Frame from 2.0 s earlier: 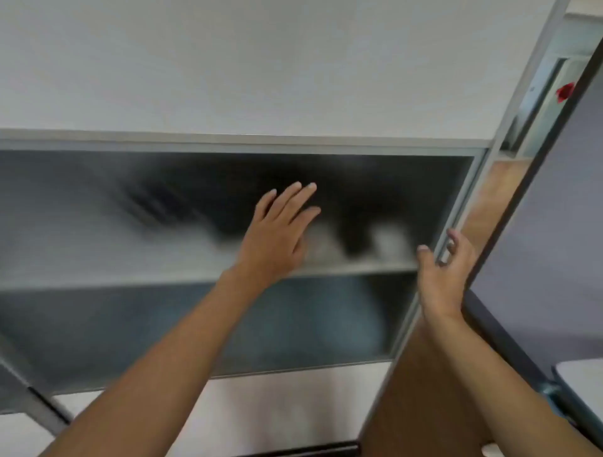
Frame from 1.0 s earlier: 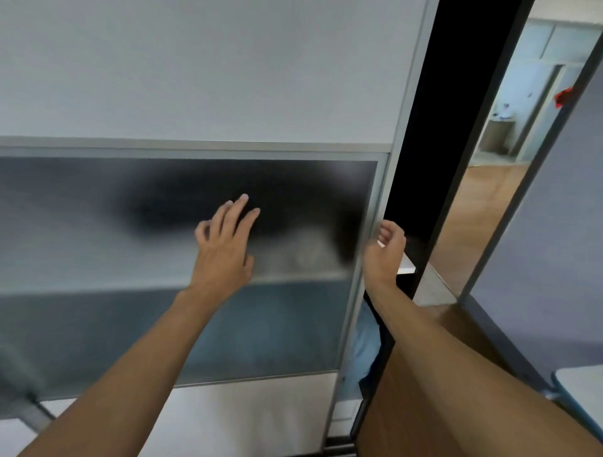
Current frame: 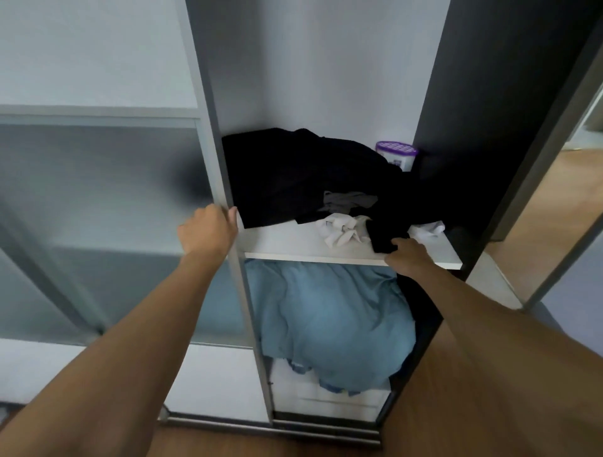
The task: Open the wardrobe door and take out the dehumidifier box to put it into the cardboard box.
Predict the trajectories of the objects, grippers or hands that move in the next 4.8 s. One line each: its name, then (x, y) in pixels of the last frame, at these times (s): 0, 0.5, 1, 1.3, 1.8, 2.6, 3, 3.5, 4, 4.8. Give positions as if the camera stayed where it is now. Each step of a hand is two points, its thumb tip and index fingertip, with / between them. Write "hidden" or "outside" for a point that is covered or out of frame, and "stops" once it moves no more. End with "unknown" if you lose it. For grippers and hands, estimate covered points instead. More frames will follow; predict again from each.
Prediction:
sliding wardrobe door with frosted glass: (118, 231) (99, 226) (68, 211) (68, 211) (68, 211) (68, 211) (68, 211) (68, 211) (68, 211) hidden
dehumidifier box with purple lid: (396, 156) (396, 156) (396, 156) (396, 156) (396, 156) (392, 143) (352, 110) (220, 175) outside hidden
left hand: (232, 207)/(221, 219) (201, 271)/(186, 256) (311, 211)/(315, 213) (372, 170)/(377, 168) (369, 163)/(369, 153) (367, 151)/(369, 153) (337, 88)/(343, 110) (199, 155)/(207, 168) outside unknown
right hand: (388, 260)/(393, 245) (384, 269)/(391, 243) (351, 260)/(338, 249) (398, 190)/(392, 179) (408, 140)/(412, 133) (384, 147)/(399, 130) (343, 117)/(353, 94) (219, 189)/(215, 142) outside unknown

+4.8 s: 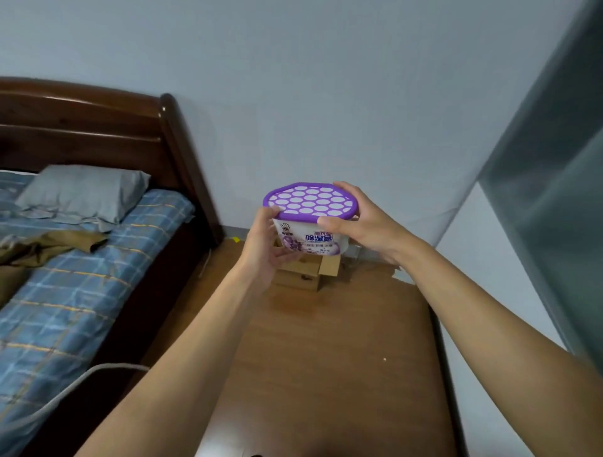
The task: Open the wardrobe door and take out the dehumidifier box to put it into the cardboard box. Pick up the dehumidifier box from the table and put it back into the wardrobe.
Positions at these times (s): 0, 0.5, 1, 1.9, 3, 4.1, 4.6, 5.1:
dehumidifier box with purple lid: (311, 219) (283, 152) (300, 162) (291, 239) (295, 254) (289, 211) hidden hidden
left hand: (279, 209)/(289, 215) (266, 143)/(269, 151) (291, 161)/(290, 168) (284, 237)/(284, 238) (291, 251)/(290, 252) (265, 313)/(258, 310) outside/(332, 454) outside
right hand: (317, 220)/(328, 187) (281, 156)/(292, 140) (301, 169)/(304, 154) (291, 247)/(295, 235) (300, 254)/(302, 250) (226, 251)/(223, 254) (260, 356)/(263, 360) (185, 438)/(192, 431)

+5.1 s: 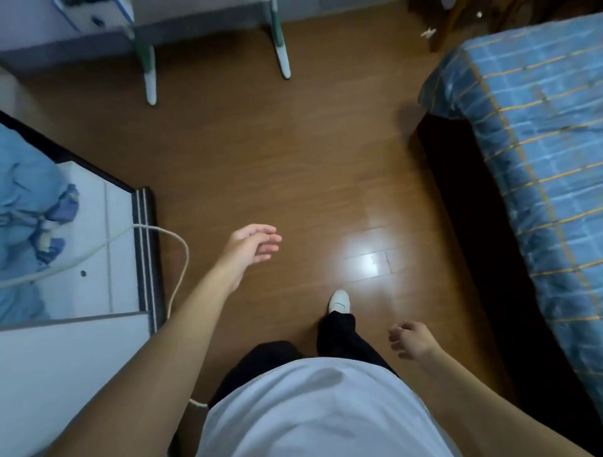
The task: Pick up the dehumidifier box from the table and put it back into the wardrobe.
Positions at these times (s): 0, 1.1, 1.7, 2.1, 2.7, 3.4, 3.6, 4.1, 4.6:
left hand: (265, 238)/(275, 233) (214, 22)/(222, 20) (180, 46)/(187, 44) outside outside outside outside outside outside
right hand: (395, 332)/(392, 337) (338, 108)/(335, 115) outside outside outside outside outside outside outside

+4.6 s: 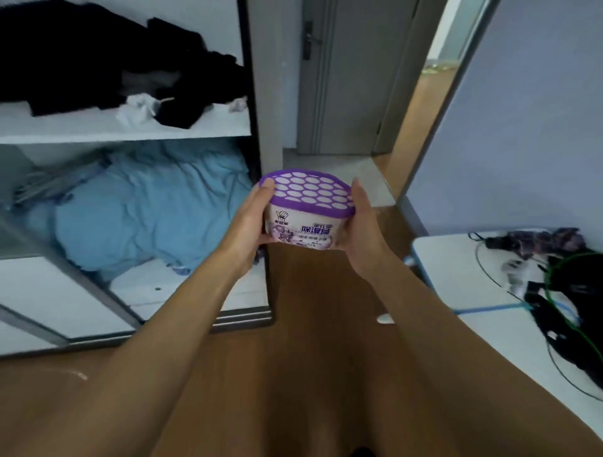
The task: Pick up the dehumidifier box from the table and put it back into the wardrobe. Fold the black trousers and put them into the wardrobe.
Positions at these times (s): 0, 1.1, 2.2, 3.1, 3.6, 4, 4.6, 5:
dehumidifier box with purple lid: (307, 208) (152, 41) outside (230, 49) (233, 55) (213, 39) stops
left hand: (271, 182)/(285, 184) outside/(127, 22) outside (206, 67)/(210, 61) (205, 65)/(212, 57) (185, 47)/(195, 46) outside outside
right hand: (352, 186)/(327, 197) outside/(161, 19) outside (214, 45)/(227, 23) (215, 47)/(229, 31) (200, 15)/outside (71, 48)/(73, 35) (59, 61)/(61, 50)

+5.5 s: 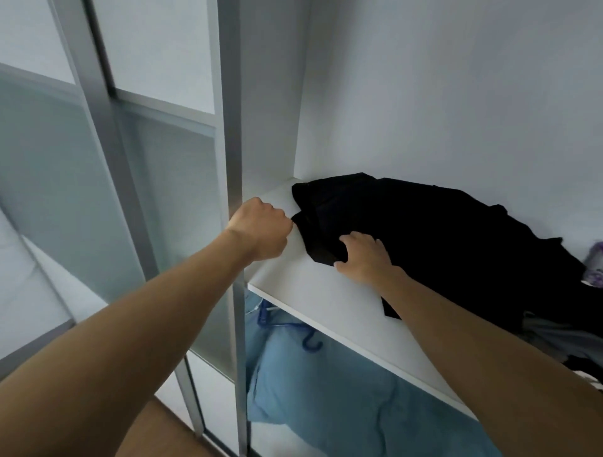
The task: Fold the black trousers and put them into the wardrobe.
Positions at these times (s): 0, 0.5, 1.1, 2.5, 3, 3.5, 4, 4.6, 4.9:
black trousers: (396, 226) (380, 232) (379, 241) (186, 416) (103, 448) (136, 444) (223, 456) outside outside
left hand: (275, 227)/(268, 235) (312, 204)/(318, 232) (296, 219)/(297, 211) outside outside outside outside outside outside
right hand: (337, 262)/(343, 241) (340, 253)/(341, 244) (434, 279)/(425, 294) outside outside outside outside outside outside

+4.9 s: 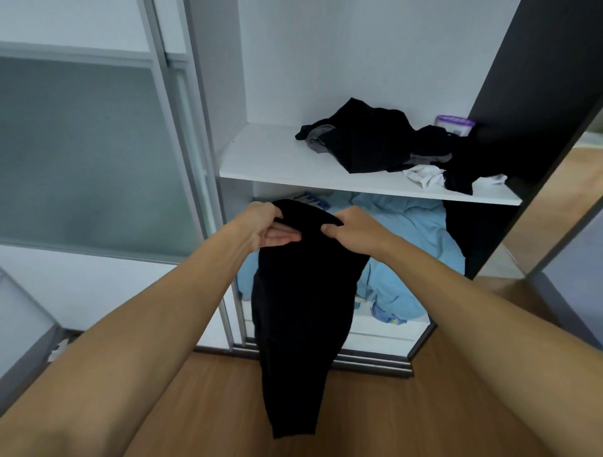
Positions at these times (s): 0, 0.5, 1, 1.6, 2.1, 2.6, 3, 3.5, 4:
black trousers: (301, 302) (286, 289) (289, 286) (287, 292) (322, 291) (331, 283) (333, 264) (331, 322) (323, 346)
left hand: (280, 219)/(292, 223) (273, 205)/(286, 200) (272, 189)/(285, 188) (277, 191)/(282, 193) (292, 225)/(293, 207) (333, 206)/(322, 194) (309, 213)/(308, 219) (295, 275)/(298, 275) (280, 288)/(292, 293)
right hand: (321, 226)/(337, 236) (305, 243)/(316, 232) (316, 230)/(326, 223) (314, 213)/(337, 198) (329, 217)/(323, 197) (388, 204)/(380, 208) (381, 216)/(371, 220) (376, 246)/(370, 256) (371, 274)/(361, 282)

